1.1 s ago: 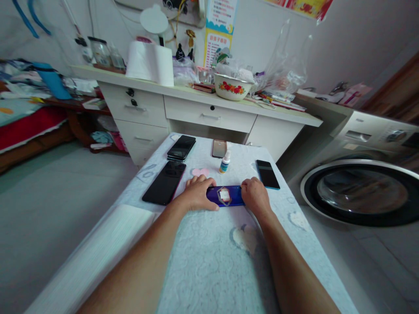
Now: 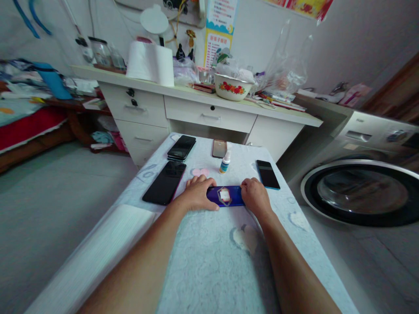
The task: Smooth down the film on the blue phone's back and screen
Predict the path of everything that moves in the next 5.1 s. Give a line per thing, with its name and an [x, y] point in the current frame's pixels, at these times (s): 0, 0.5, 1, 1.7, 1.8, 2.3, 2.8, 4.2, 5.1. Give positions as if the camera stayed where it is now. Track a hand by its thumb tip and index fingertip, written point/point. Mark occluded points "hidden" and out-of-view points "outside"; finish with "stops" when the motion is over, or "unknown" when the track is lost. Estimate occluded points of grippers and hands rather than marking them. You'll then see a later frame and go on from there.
right hand: [244, 185]/[242, 187] [243, 185]/[241, 187] [237, 185]/[234, 187] [233, 185]/[231, 187] [235, 184]/[233, 187] [243, 184]/[240, 186] [233, 184]/[231, 186] [239, 185]/[238, 187] [245, 185]/[242, 187]

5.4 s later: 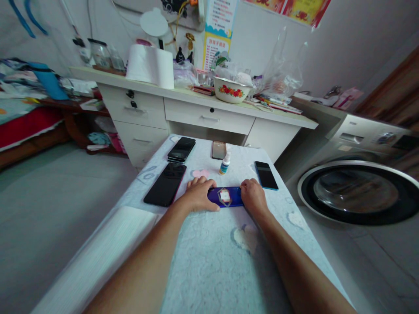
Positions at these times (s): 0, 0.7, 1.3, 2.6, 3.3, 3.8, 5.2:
right hand: [244, 186]/[242, 188] [241, 188]/[237, 190] [230, 191]/[228, 193] [239, 192]/[236, 194] [227, 196]/[222, 197] [236, 193]/[233, 196] [234, 193]/[232, 195]

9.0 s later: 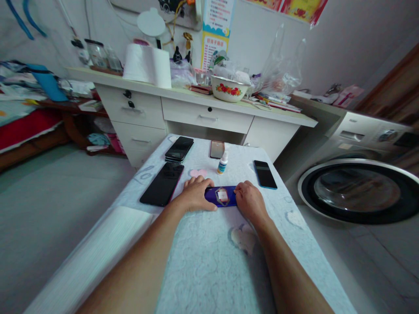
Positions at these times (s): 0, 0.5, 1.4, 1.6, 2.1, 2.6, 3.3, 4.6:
right hand: [238, 190]/[236, 192] [237, 190]/[235, 193] [236, 190]/[234, 191] [240, 189]/[238, 190] [233, 188]/[230, 190] [225, 190]/[222, 193] [225, 187]/[222, 191] [236, 184]/[234, 187]

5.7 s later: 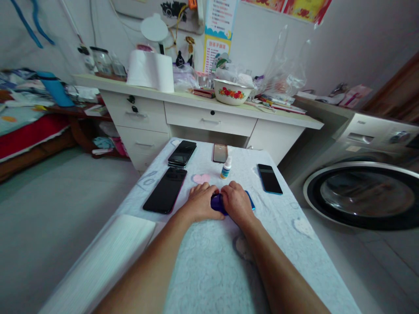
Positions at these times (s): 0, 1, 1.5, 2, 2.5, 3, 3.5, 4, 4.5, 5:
right hand: [225, 192]/[222, 195] [247, 187]/[244, 188] [248, 188]/[244, 190] [238, 189]/[234, 192] [246, 190]/[243, 191] [250, 189]/[246, 191] [241, 188]/[237, 189] [229, 190]/[227, 192] [223, 192]/[219, 193] [234, 190]/[231, 191]

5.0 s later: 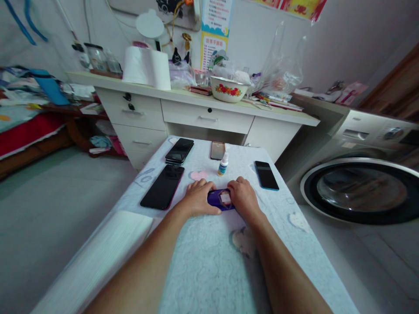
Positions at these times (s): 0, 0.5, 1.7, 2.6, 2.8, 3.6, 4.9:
right hand: [230, 186]/[228, 188] [240, 186]/[238, 187] [224, 190]/[221, 191] [238, 188]/[236, 189] stops

